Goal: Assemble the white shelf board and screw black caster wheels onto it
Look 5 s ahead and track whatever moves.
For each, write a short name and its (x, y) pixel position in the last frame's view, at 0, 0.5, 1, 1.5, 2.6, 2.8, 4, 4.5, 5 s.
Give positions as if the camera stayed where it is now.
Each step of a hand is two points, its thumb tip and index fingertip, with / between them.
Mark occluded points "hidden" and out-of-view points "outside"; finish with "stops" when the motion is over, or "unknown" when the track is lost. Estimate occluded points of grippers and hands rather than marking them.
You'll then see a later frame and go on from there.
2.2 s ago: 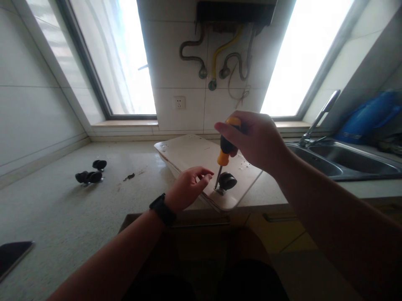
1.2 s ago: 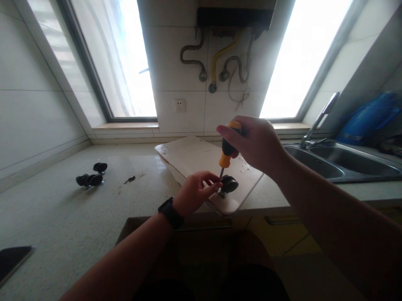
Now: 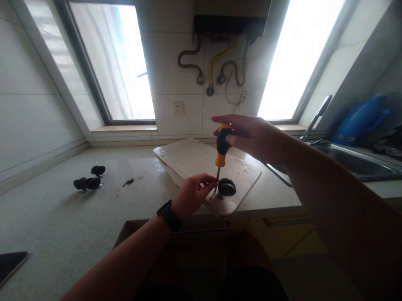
right hand: (225, 139)/(211, 121) (223, 132)/(220, 128) (214, 140)/(230, 131) (225, 141)/(214, 127) (209, 134)/(228, 135) (215, 132)/(218, 133) (214, 139)/(231, 132) (223, 142)/(217, 130) (220, 134)/(219, 127)

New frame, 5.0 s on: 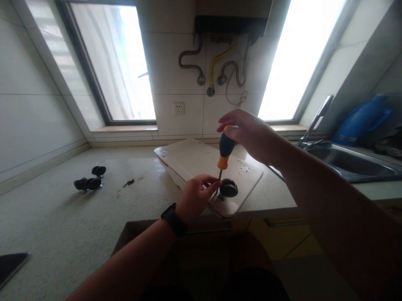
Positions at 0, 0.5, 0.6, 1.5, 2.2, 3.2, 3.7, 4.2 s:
right hand: (222, 134)/(222, 127) (216, 137)/(233, 131) (216, 135)/(235, 131) (223, 137)/(225, 129) (218, 139)/(228, 129) (225, 143)/(214, 125) (222, 145)/(215, 131) (212, 143)/(227, 130)

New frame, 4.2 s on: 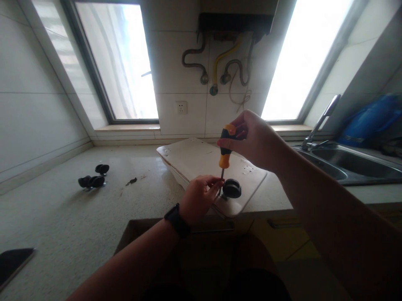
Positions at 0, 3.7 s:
yellow and black screwdriver: (224, 157) (274, 231)
white shelf board: (209, 170) (216, 177)
black caster wheel: (232, 189) (191, 194)
left hand: (223, 183)/(226, 182) (196, 209)/(202, 183)
right hand: (216, 143)/(231, 130) (269, 199)/(272, 200)

